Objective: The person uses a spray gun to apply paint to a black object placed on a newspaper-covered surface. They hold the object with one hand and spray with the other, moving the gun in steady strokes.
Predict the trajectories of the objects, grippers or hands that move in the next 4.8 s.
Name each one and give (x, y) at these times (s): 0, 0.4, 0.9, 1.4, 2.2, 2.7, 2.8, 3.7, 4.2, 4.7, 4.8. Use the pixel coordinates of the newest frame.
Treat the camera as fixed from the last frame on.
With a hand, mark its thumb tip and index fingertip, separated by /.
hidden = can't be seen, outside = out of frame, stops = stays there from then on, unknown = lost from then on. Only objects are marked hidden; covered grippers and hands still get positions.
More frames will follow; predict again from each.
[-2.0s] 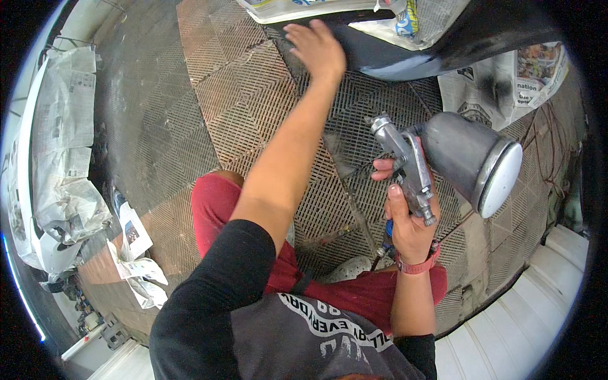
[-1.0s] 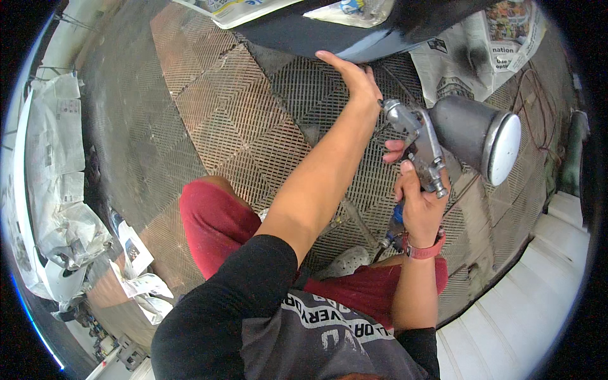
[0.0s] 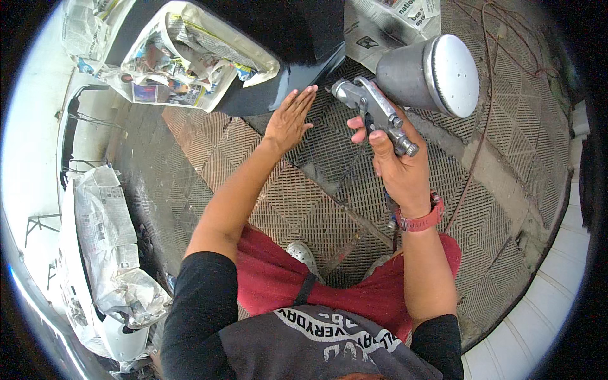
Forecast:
metal spray gun with paint cup: (389, 97) (387, 91) (391, 80) (380, 68) (397, 77) (391, 73) (393, 75) (404, 85) (381, 85) (400, 85) (411, 84)
left hand: (311, 126)/(312, 94) (295, 90)/(303, 52) unknown
right hand: (364, 132)/(368, 94) (354, 150)/(359, 84) (352, 148)/(359, 70) (344, 140)/(350, 65) (356, 138)/(363, 71) (352, 141)/(355, 72) (357, 139)/(360, 71) (377, 123)/(375, 86) (348, 138)/(348, 87) (370, 126)/(369, 84) (384, 118)/(381, 82)

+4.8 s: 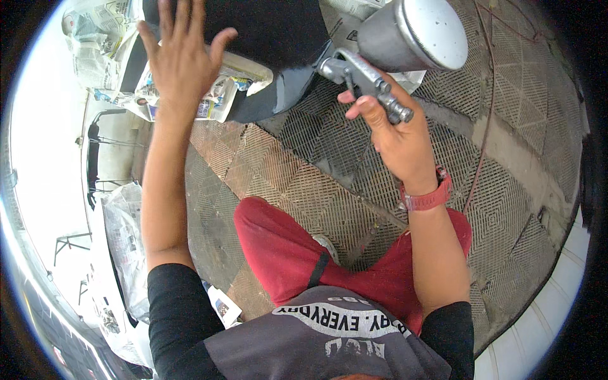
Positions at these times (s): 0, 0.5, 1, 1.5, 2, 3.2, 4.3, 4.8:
metal spray gun with paint cup: (376, 63) (398, 78) (399, 84) (382, 94) (360, 107) (371, 105) (392, 102) (349, 94)
left hand: (235, 31)/outside (327, 70)/(332, 38) (328, 101)/(327, 80) (331, 77)/(330, 71) (262, 122)/(256, 117) (285, 106)/(296, 87) (330, 76)/(333, 69) (263, 123)/(274, 109)
right hand: (353, 99)/(351, 67) (388, 94)/(379, 86) (394, 96)/(382, 94) (383, 104)/(372, 108) (353, 123)/(353, 117) (366, 115)/(362, 113) (386, 113)/(379, 105) (346, 104)/(335, 104)

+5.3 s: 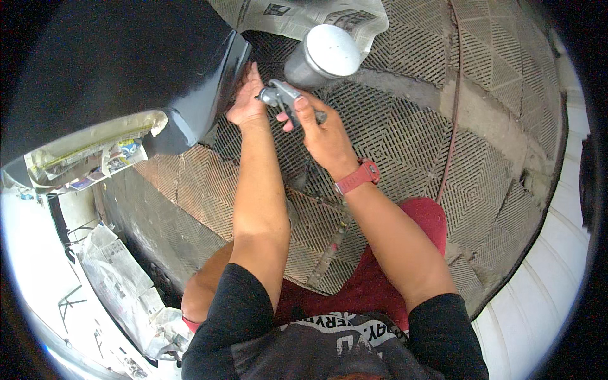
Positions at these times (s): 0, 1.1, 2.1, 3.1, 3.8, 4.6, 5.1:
metal spray gun with paint cup: (296, 84) (251, 129) (296, 90) (313, 79) (300, 91) (296, 92) (312, 88)
left hand: (220, 99)/(229, 70) (182, 154)/(189, 125) (215, 136)/(221, 116) (262, 145)/(259, 142) (252, 276)/(261, 280) (233, 100)/(236, 93) (244, 72)/(245, 58)
right hand: (294, 99)/(283, 90) (251, 156)/(244, 138) (288, 114)/(286, 94) (307, 95)/(297, 84) (294, 108)/(287, 95) (288, 114)/(283, 101) (308, 106)/(298, 94)

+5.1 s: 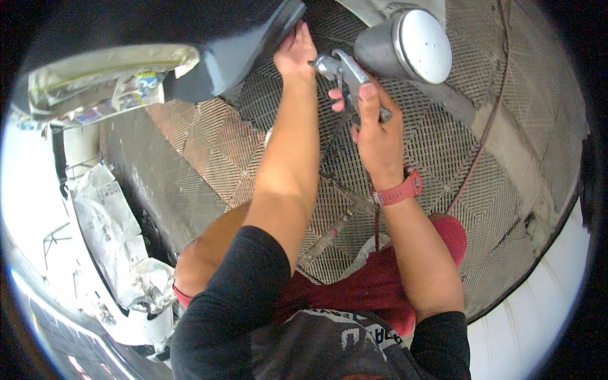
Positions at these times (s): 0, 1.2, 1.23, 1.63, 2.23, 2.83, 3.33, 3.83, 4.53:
metal spray gun with paint cup: (363, 66) (338, 74) (344, 72) (357, 63) (337, 67) (307, 87) (310, 80) (291, 95) (372, 71)
left hand: (282, 36)/(286, 22) (232, 74)/(270, 50) (253, 54)/(280, 40) (291, 42)/(289, 32) (273, 54)/(276, 40) (169, 99)/(178, 85) (225, 70)/(193, 78) (182, 91)/(183, 90) (263, 53)/(279, 28)
right hand: (357, 83)/(345, 69) (340, 97)/(318, 79) (347, 94)/(323, 77) (352, 81)/(339, 64) (342, 75)/(320, 86) (311, 101)/(295, 88) (316, 96)/(299, 80) (301, 115)/(287, 90) (375, 92)/(350, 71)

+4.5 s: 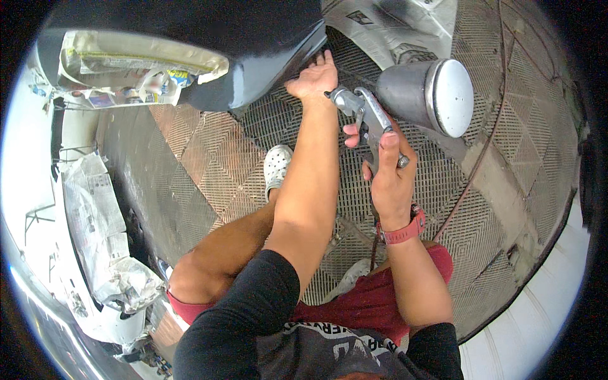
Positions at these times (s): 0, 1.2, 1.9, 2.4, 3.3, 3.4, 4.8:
metal spray gun with paint cup: (386, 109) (413, 117) (420, 111) (399, 129) (449, 99) (451, 104) (359, 133)
left hand: (283, 74)/(301, 52) (353, 53)/(352, 36) unknown
right hand: (387, 127)/(365, 105) (411, 143)/(396, 108) (409, 147)/(390, 98) (392, 185)/(370, 118) (444, 118)/(411, 110) (447, 121)/(413, 113) (358, 153)/(340, 153)

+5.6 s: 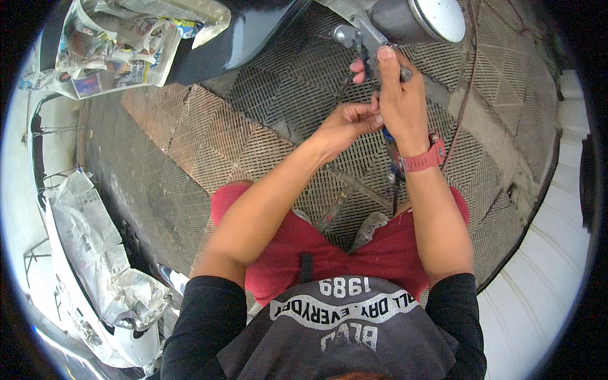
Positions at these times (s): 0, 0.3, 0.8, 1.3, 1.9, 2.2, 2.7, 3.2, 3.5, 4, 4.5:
metal spray gun with paint cup: (380, 30) (346, 70) (326, 86) (287, 91) (259, 104) (279, 80) (292, 59) (320, 43) (313, 51) (390, 32) (329, 71)
left hand: (382, 121)/(390, 119) (364, 154)/(361, 151) (338, 160)/(346, 146) (314, 157)/(320, 144) (326, 141)/(329, 131) (326, 144)/(329, 132) (330, 145)/(333, 132) (333, 145)/(333, 129) (336, 145)/(337, 128) (335, 146)/(338, 126) (338, 148)/(336, 132)
right hand: (384, 44)/(361, 53) (350, 90)/(331, 71) (316, 114)/(316, 85) (280, 117)/(281, 95) (253, 133)/(260, 108) (273, 106)/(279, 104) (291, 90)/(291, 85) (324, 63)/(309, 69) (319, 74)/(305, 77) (397, 40)/(366, 49) (340, 85)/(318, 90)

